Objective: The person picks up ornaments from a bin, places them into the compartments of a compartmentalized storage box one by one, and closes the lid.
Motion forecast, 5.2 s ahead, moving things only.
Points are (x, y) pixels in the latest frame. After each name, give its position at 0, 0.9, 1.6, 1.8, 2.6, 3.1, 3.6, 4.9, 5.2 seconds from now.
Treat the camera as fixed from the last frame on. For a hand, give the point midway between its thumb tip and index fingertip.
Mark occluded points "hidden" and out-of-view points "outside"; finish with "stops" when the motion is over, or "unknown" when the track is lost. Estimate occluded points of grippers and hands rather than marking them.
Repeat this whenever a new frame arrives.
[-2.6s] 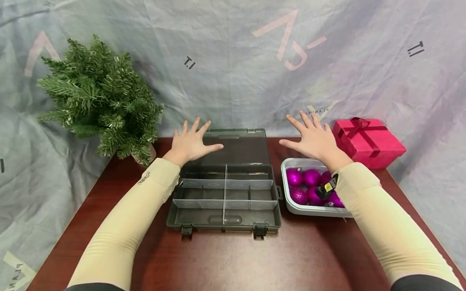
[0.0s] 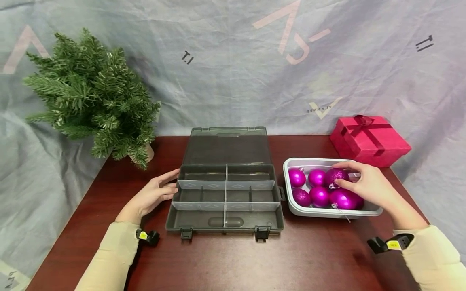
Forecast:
glittery magenta ball ornament: (336, 178) (293, 158) (240, 158) (229, 155) (208, 168) (205, 172) (193, 175) stops
right hand: (337, 174) (297, 155) (244, 152) (232, 151) (210, 165) (207, 170) (208, 172) (275, 158) (301, 159)

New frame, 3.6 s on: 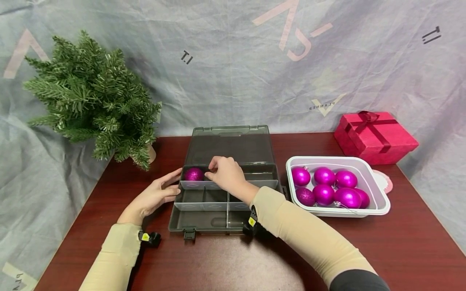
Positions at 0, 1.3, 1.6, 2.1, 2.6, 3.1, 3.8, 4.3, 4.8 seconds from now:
glittery magenta ball ornament: (305, 196) (305, 196) (305, 196) (305, 196) (304, 194) (305, 194) (304, 171) (272, 158) (253, 163)
right hand: (210, 173) (277, 158) (304, 158) (305, 180) (304, 196) (306, 197) (307, 169) (277, 156) (257, 162)

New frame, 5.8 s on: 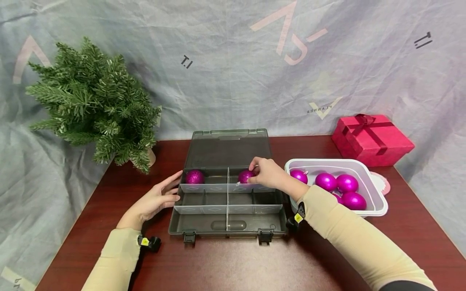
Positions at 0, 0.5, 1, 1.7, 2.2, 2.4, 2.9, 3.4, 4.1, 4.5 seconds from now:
smooth magenta ball ornament: (353, 201) (353, 201) (353, 201) (353, 201) (356, 200) (355, 199) (355, 192) (332, 175) (259, 178) (216, 186)
right hand: (252, 177) (256, 174) (295, 176) (353, 190) (353, 201) (352, 202) (356, 192) (338, 172) (266, 174) (222, 182)

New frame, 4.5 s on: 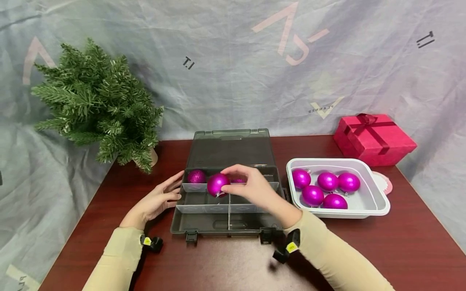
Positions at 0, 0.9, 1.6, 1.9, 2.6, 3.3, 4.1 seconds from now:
smooth magenta ball ornament: (218, 185) (195, 194) stops
smooth magenta ball ornament: (349, 183) (349, 183) (349, 183) (349, 183) (347, 179) (341, 177) (337, 162)
right hand: (224, 181) (198, 192) (230, 179) (311, 158) (351, 171) (346, 175) (346, 160)

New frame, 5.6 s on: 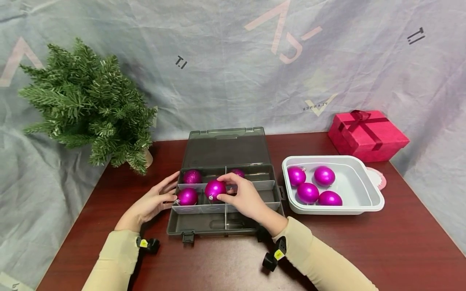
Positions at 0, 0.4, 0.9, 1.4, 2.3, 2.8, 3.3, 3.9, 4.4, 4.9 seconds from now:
smooth magenta ball ornament: (324, 175) (324, 175) (324, 175) (324, 175) (325, 176) (324, 174) (317, 160) (258, 178) (242, 189) (237, 196)
right hand: (220, 189) (220, 192) (253, 167) (322, 153) (327, 172) (328, 170) (323, 157) (264, 176) (247, 188) (246, 190)

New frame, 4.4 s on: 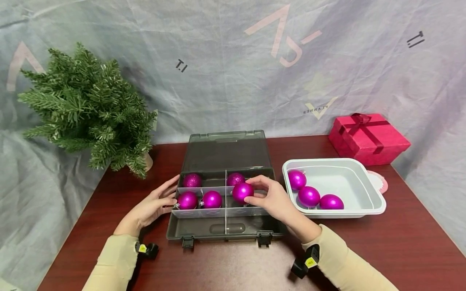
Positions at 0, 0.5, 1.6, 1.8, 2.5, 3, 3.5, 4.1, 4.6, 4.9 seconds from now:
smooth magenta ball ornament: (331, 203) (331, 203) (331, 203) (331, 203) (332, 202) (333, 195) (319, 179) (284, 181) (270, 187) (269, 190)
right hand: (247, 191) (246, 193) (303, 179) (319, 181) (331, 201) (333, 190) (323, 174) (289, 176) (273, 186) (271, 189)

